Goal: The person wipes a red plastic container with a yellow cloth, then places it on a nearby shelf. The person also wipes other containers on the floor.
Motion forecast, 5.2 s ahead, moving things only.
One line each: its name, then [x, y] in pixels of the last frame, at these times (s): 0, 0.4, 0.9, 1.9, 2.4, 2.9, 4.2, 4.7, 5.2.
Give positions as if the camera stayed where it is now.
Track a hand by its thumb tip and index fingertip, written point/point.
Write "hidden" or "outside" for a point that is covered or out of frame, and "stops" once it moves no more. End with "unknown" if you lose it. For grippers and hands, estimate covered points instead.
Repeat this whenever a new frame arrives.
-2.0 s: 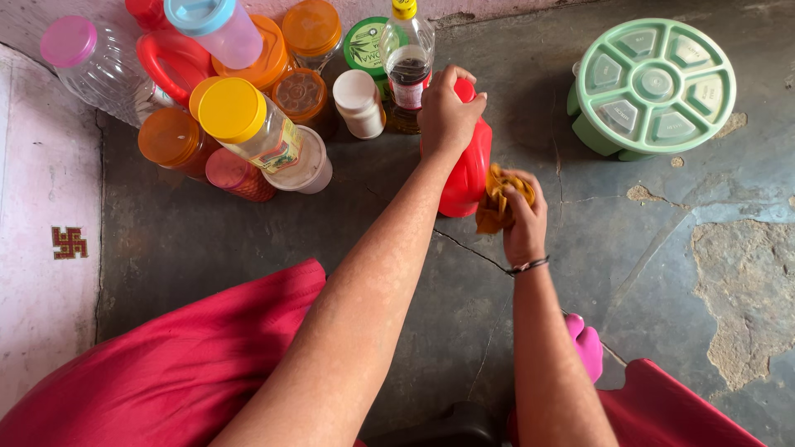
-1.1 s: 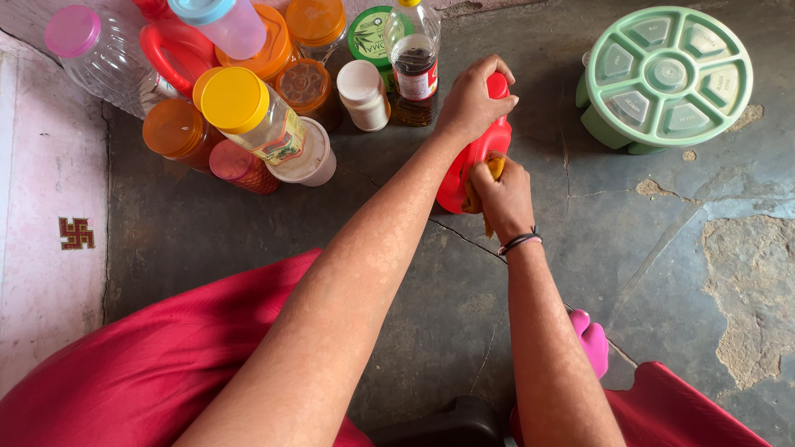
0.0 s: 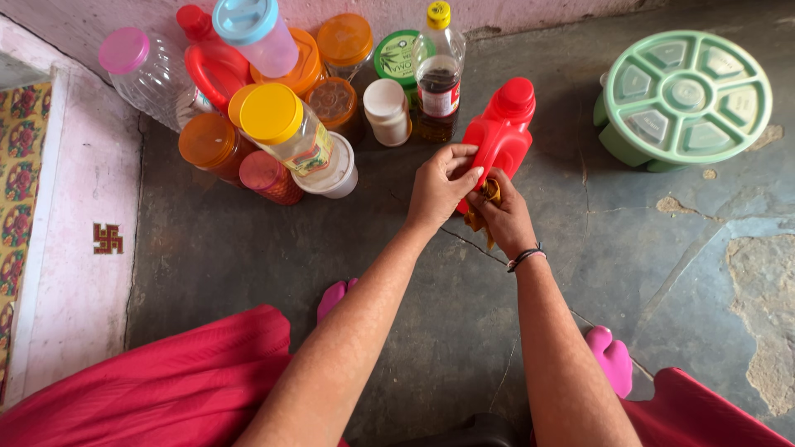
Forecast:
red plastic jug with handle: [494, 149] [497, 148] [496, 151] [494, 154] [488, 161] [477, 137] [474, 166] [465, 177] [486, 179]
yellow cloth: [484, 206] [485, 204] [484, 205] [489, 206] [504, 117] [474, 152] [509, 162] [495, 133] [538, 167]
red screw cap: [517, 96] [519, 93] [520, 93] [519, 97] [506, 93] [494, 90] [487, 97] [476, 103] [469, 115]
left hand: [479, 169]/[477, 151] [482, 158]/[478, 148] [483, 159]/[475, 150] [498, 135]/[477, 154] [500, 189]/[492, 159] [507, 196]/[503, 169] [507, 92]/[492, 88] [500, 108]/[487, 104] [493, 134]/[474, 102]
right hand: [470, 191]/[472, 174] [471, 191]/[474, 175] [471, 191]/[475, 175] [475, 197]/[480, 181] [496, 124]/[499, 97] [469, 171]/[461, 154] [511, 156]/[506, 141] [486, 123]/[493, 123] [552, 168]/[558, 140]

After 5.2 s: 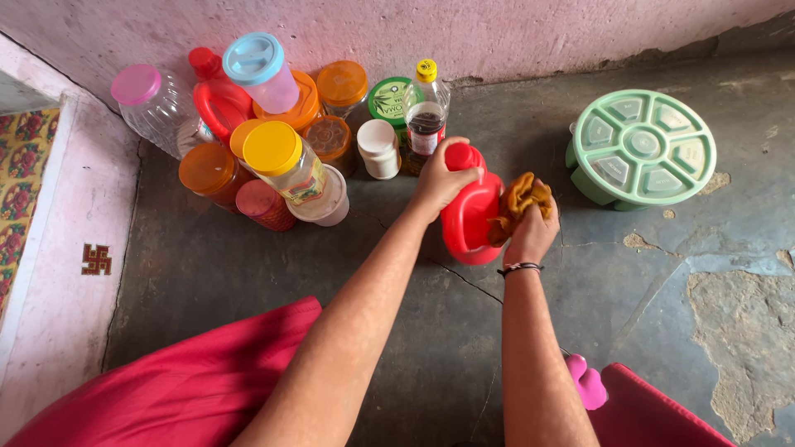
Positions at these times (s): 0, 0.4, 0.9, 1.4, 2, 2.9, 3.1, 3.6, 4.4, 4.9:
red plastic jug with handle: [473, 214] [457, 211] [459, 205] [448, 208] [460, 207] [457, 221] [455, 226] [450, 228] [428, 205] [432, 215]
yellow cloth: [519, 204] [479, 183] [470, 198] [488, 186] [466, 190] [503, 228] [501, 229] [509, 234] [478, 187] [514, 220]
red screw cap: [458, 156] [435, 159] [428, 154] [416, 159] [427, 153] [407, 173] [401, 183] [394, 189] [375, 187] [382, 185]
left hand: [480, 174]/[463, 145] [463, 169]/[428, 146] [454, 166]/[430, 143] [441, 172]/[421, 149] [450, 167]/[430, 143] [439, 196]/[396, 171] [432, 208]/[397, 191] [413, 209]/[388, 200] [383, 199]/[382, 214] [393, 200]/[383, 211]
right hand: [532, 205]/[537, 181] [486, 184]/[488, 174] [469, 202]/[476, 180] [496, 180]/[493, 170] [454, 184]/[463, 162] [515, 222]/[512, 221] [515, 224]/[517, 222] [522, 229]/[525, 220] [484, 179]/[485, 159] [527, 214]/[515, 208]

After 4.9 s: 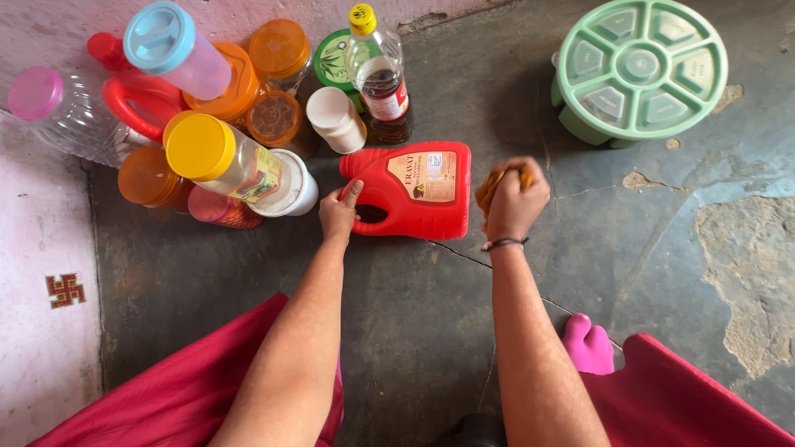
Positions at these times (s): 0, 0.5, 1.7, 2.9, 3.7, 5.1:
red plastic jug with handle: [410, 190] [438, 180] [427, 167] [441, 174] [454, 175] [426, 213]
yellow cloth: [497, 187] [411, 161] [468, 146] [471, 147] [451, 153] [475, 214]
red screw cap: [348, 166] [369, 130] [383, 106] [423, 106] [428, 99] [386, 178]
left hand: [362, 182]/[356, 194] [386, 159]/[370, 153] [367, 131]/[377, 144] [400, 133]/[398, 146] [404, 124]/[400, 139] [357, 143]/[355, 152]
right hand: [510, 178]/[495, 173] [390, 169]/[402, 134] [480, 128]/[484, 109] [476, 130]/[477, 133] [453, 134]/[458, 139] [490, 196]/[481, 187]

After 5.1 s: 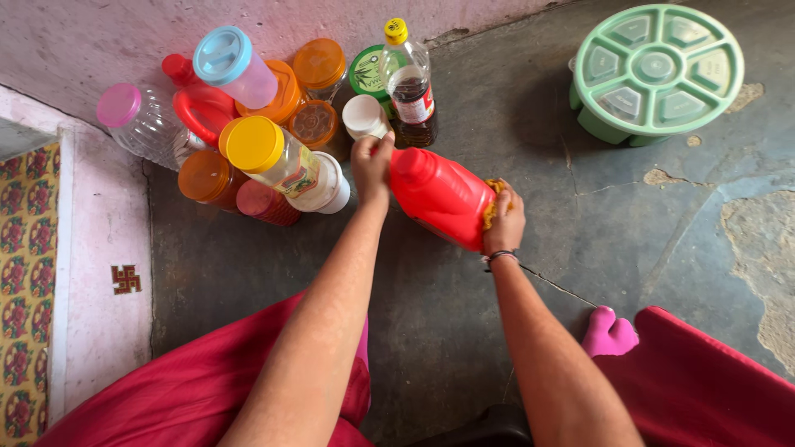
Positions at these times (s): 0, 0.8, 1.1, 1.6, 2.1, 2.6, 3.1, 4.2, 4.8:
red plastic jug with handle: [447, 201] [460, 173] [459, 170] [464, 164] [470, 158] [435, 188] [427, 182] [437, 184] [435, 185]
yellow cloth: [494, 202] [506, 159] [467, 168] [490, 187] [446, 189] [453, 155] [458, 167] [469, 181] [458, 164]
red screw cap: [410, 168] [413, 203] [416, 194] [434, 191] [425, 191] hidden hidden hidden hidden
left hand: [384, 135]/[382, 144] [412, 140]/[417, 119] [418, 129]/[424, 108] [430, 132]/[440, 106] [420, 134]/[425, 106] [467, 105]/[465, 112] [479, 114]/[467, 111] [460, 88]/[446, 73] [444, 79]/[440, 65]
right hand: [508, 185]/[500, 177] [515, 148]/[517, 136] [460, 147]/[466, 132] [492, 187]/[498, 166] [429, 203]/[453, 171] [446, 154]/[443, 145] [449, 159]/[441, 159] [470, 169]/[474, 168] [476, 137]/[462, 145]

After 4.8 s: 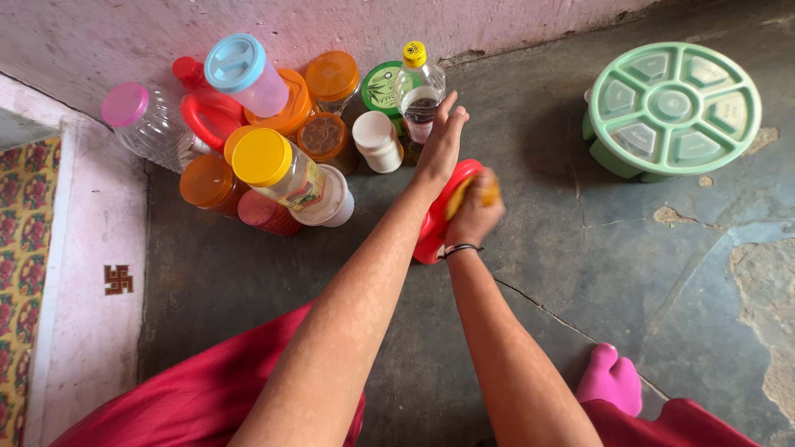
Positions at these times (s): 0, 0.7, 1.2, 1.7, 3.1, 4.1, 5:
red plastic jug with handle: [445, 212] [448, 217] [443, 228] [464, 226] [464, 222] [466, 209] [468, 212]
yellow cloth: [470, 194] [490, 169] [531, 184] [552, 163] [489, 184] [515, 156] [499, 167]
red screw cap: hidden hidden [411, 223] [464, 233] hidden hidden hidden
left hand: [459, 109]/[454, 93] [435, 109]/[448, 99] [479, 182]/[499, 172] [460, 153]/[466, 128] [444, 145]/[445, 148] [446, 148]/[447, 155] [450, 150]/[453, 158]
right hand: [490, 168]/[474, 174] [499, 154]/[489, 156] [551, 161]/[542, 164] [584, 136]/[578, 133] [471, 195]/[477, 170] [480, 150]/[486, 145] [491, 179]/[502, 164]

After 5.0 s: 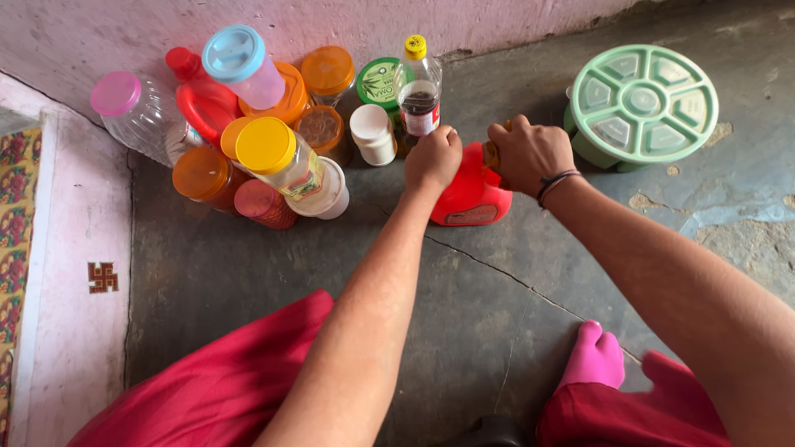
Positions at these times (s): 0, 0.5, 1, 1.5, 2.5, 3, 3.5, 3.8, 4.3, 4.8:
red plastic jug with handle: [471, 190] [470, 191] [477, 194] [483, 200] [473, 202] stops
yellow cloth: [497, 151] [504, 161] [497, 157] [495, 161] outside outside outside outside [533, 14] outside
left hand: [451, 136]/[452, 144] [453, 134]/[451, 146] [454, 135]/[453, 146] [455, 135]/[451, 149] outside outside outside outside outside outside
right hand: [490, 162]/[500, 148] [491, 174]/[490, 156] [518, 179]/[489, 167] [511, 178]/[493, 170] outside outside outside outside outside [436, 0]/outside

